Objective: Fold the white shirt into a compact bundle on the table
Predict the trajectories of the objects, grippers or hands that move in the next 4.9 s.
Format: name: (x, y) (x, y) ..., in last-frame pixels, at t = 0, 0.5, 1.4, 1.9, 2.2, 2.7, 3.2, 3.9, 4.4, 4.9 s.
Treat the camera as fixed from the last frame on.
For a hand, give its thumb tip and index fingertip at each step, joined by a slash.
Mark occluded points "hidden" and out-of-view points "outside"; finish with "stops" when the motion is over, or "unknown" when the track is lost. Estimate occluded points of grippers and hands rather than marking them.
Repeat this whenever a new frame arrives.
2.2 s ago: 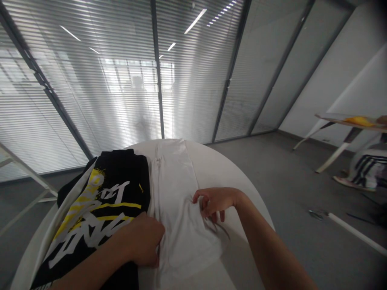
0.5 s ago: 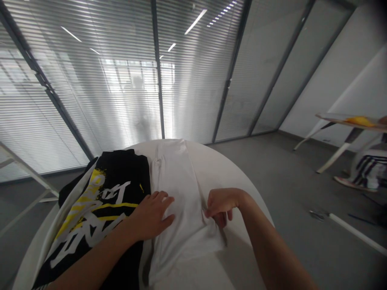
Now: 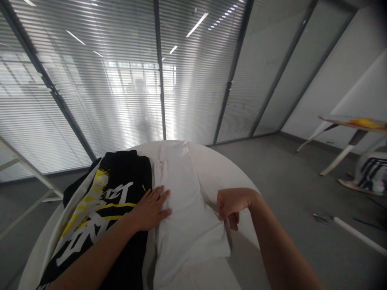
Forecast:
white shirt: (183, 209) (183, 209) (183, 221) (183, 224) (185, 229) (184, 229) (183, 220) (181, 207) stops
left hand: (171, 210)/(169, 192) (171, 210)/(172, 200) (173, 198)/(175, 194) (171, 194)/(173, 191) (171, 193)/(171, 200) (160, 177)/(159, 174) unknown
right hand: (221, 222)/(226, 223) (196, 189)/(191, 183) (191, 195)/(192, 197) (187, 191)/(187, 188) (188, 193)/(195, 199) (196, 173)/(197, 168) (190, 169)/(190, 168) (191, 147)/(195, 147) (197, 145)/(202, 141) (195, 146)/(195, 143)

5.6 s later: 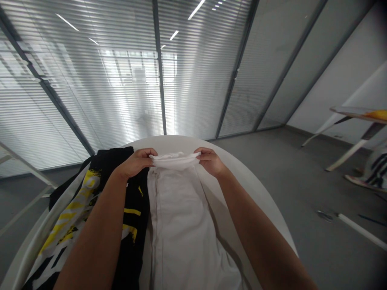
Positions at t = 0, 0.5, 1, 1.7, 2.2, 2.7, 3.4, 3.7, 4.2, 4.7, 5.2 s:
left hand: (156, 163)/(157, 159) (155, 153)/(153, 150) (156, 153)/(153, 150) (153, 158)/(152, 161) (160, 164)/(158, 163) (158, 162)/(157, 159) (160, 161)/(157, 157) (159, 163)/(157, 158) (157, 160)/(158, 157) (159, 160)/(159, 156) (172, 168)/(168, 159)
right hand: (197, 156)/(195, 154) (197, 147)/(196, 146) (199, 145)/(197, 142) (192, 163)/(191, 162) (189, 166)/(191, 161) (189, 160)/(188, 154) (196, 159)/(194, 155) (194, 163)/(191, 158) (192, 163)/(189, 158) (190, 163)/(192, 154) (184, 167)/(186, 159)

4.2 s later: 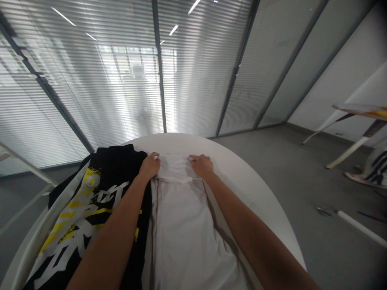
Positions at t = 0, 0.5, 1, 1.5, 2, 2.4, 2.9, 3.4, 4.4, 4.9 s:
white shirt: (184, 222) (184, 222) (184, 222) (184, 222) (184, 220) (183, 220) (182, 212) (182, 206) (180, 201) (181, 204)
left hand: (158, 158)/(159, 155) (160, 158)/(159, 154) (173, 166)/(169, 157) (161, 158)/(161, 151) (163, 154)/(160, 144) (163, 160)/(157, 161) (161, 148)/(158, 144) (159, 146)/(156, 142) (150, 158)/(152, 153) (150, 167)/(151, 167)
right hand: (193, 160)/(190, 156) (191, 160)/(193, 152) (185, 164)/(187, 157) (192, 161)/(193, 159) (191, 160)/(192, 155) (192, 152)/(192, 151) (199, 140)/(199, 142) (200, 140)/(198, 141) (202, 153)/(199, 153) (205, 173)/(201, 173)

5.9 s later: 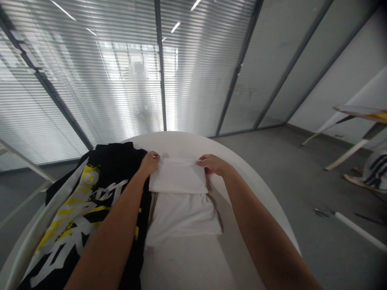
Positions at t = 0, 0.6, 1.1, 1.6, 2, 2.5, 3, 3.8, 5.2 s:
white shirt: (181, 199) (182, 196) (182, 196) (191, 140) (187, 179) (181, 158) (191, 158) (181, 182) (182, 203)
left hand: (159, 157)/(160, 158) (165, 162)/(165, 162) (169, 164)/(168, 157) (162, 123)/(156, 108) (163, 133)/(160, 122) (166, 148)/(161, 134) (157, 128)/(160, 118) (153, 162)/(159, 156) (160, 179)/(155, 179)

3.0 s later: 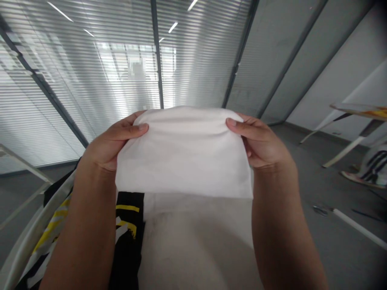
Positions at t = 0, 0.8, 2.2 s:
white shirt: (185, 157) (177, 182) (180, 202)
left hand: (151, 128)/(155, 119) (149, 162)/(156, 156) (158, 179)/(153, 179)
right hand: (225, 122)/(220, 126) (206, 160)/(200, 158) (202, 177)/(207, 175)

